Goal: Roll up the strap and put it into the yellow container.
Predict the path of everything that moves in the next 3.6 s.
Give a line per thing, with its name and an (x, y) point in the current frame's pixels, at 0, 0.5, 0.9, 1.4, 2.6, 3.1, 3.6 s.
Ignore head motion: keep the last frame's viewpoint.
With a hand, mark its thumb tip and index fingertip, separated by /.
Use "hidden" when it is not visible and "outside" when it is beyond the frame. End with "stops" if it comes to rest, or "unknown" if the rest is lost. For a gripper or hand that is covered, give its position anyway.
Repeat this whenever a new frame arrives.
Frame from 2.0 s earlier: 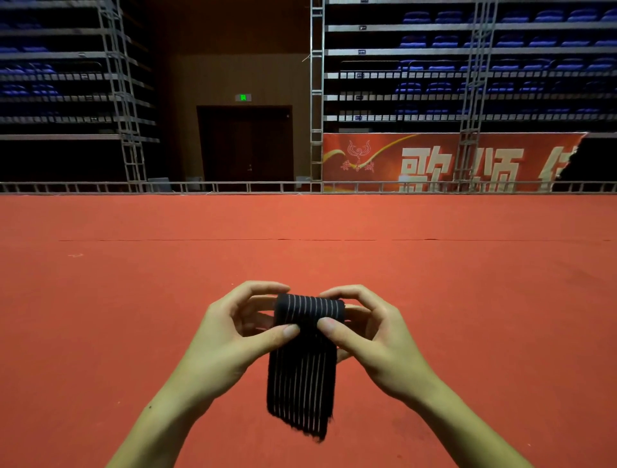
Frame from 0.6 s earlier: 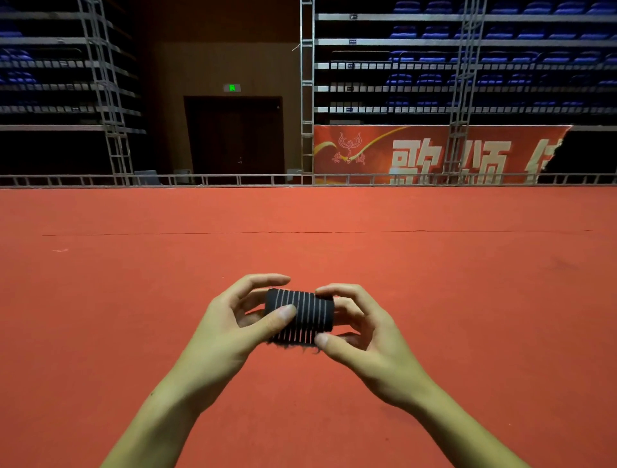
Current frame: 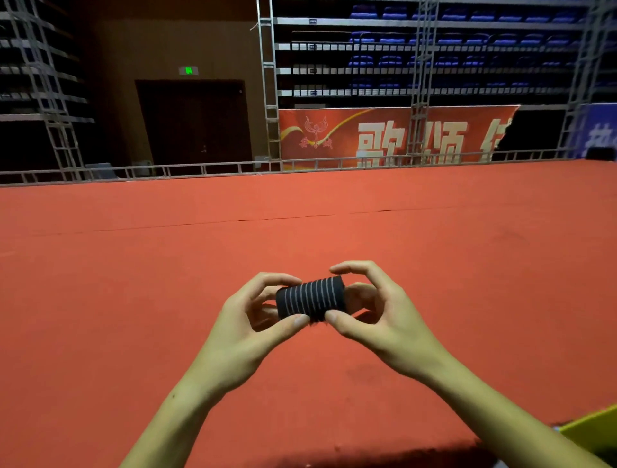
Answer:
black strap with white stripes: (310, 298) (535, 361) outside outside outside outside outside
left hand: (305, 318)/(296, 286) (501, 380)/(487, 343) outside outside outside outside outside
right hand: (330, 314)/(334, 274) (541, 381)/(539, 338) outside outside outside outside outside

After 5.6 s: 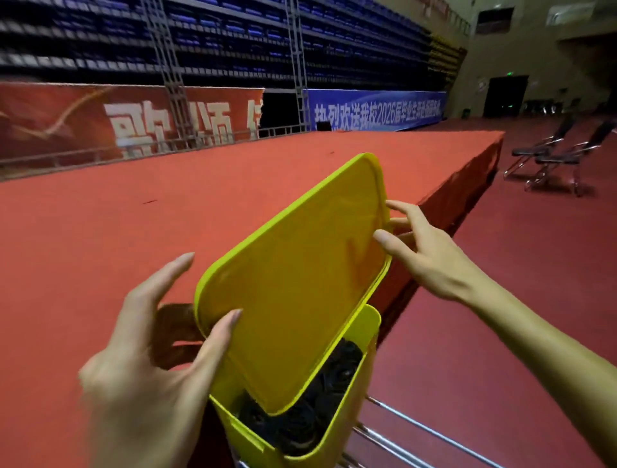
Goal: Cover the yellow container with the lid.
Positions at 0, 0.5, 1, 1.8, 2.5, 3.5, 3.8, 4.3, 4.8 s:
yellow plastic lid: (297, 280) (285, 295) (274, 310) (283, 353) (296, 358) (296, 360) (294, 362) (290, 363) (298, 368)

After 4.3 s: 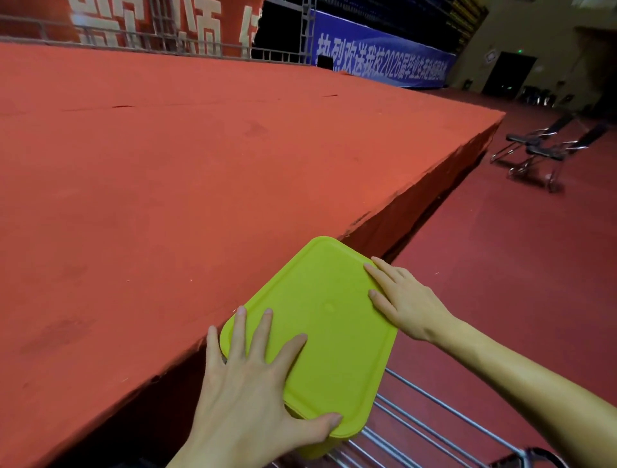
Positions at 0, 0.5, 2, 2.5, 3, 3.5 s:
yellow plastic lid: (321, 330) (332, 337) (321, 326) (327, 334) (328, 335) (333, 331)
left hand: (342, 422)/(302, 356) (359, 414)/(318, 343) (387, 415)/(345, 354) (353, 404)/(287, 344) (357, 406)/(290, 321) (331, 379)/(283, 301)
right hand: (370, 290)/(367, 263) (328, 280)/(321, 242) (378, 297)/(375, 267) (346, 282)/(342, 250) (331, 284)/(327, 245) (337, 317)/(334, 270)

